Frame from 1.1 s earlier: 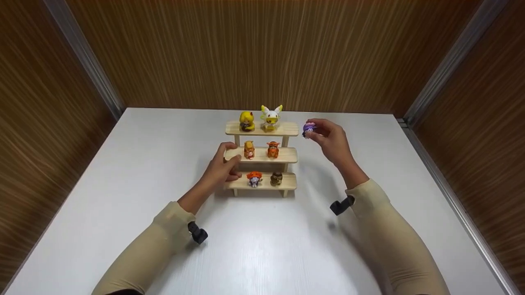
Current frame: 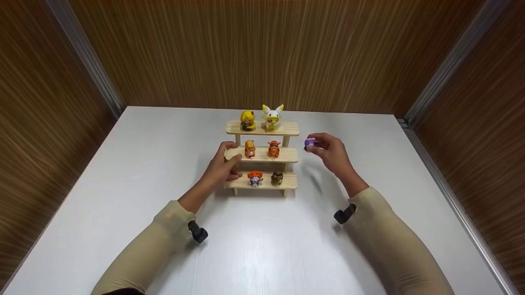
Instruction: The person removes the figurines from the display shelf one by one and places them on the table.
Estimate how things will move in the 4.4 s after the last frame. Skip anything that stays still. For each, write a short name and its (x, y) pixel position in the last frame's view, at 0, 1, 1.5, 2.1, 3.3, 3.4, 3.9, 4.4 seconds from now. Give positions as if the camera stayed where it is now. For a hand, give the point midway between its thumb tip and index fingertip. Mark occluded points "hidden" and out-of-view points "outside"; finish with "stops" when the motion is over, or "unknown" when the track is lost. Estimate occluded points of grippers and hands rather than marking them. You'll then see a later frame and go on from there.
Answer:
small purple figurine: (310, 144) (309, 155) (309, 162) stops
right hand: (311, 141) (312, 153) (312, 157) (312, 159) (314, 147) (313, 145) (312, 134) (307, 124)

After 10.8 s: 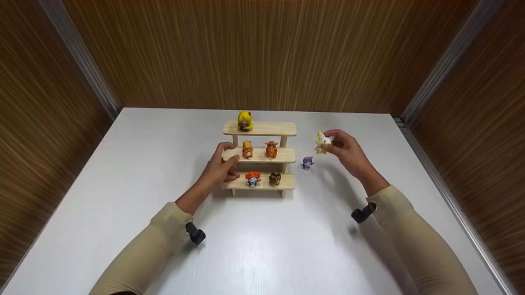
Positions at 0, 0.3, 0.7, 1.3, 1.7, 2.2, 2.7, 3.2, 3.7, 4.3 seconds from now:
white and yellow big-eared figurine: (323, 143) (326, 148) (329, 154) (328, 159) stops
right hand: (325, 139) (329, 144) (331, 150) (330, 155) (330, 156) (329, 155) (329, 154) (329, 156) (329, 155) (331, 143)

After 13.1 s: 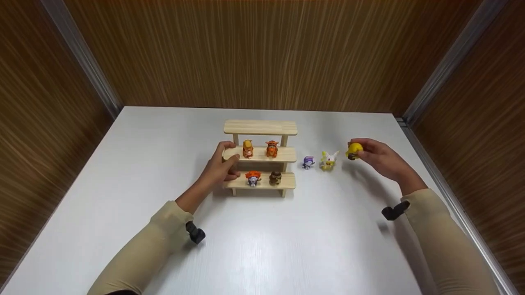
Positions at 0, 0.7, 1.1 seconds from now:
round yellow and black figurine: (354, 151) (350, 160) (347, 163)
right hand: (357, 145) (353, 155) (351, 159)

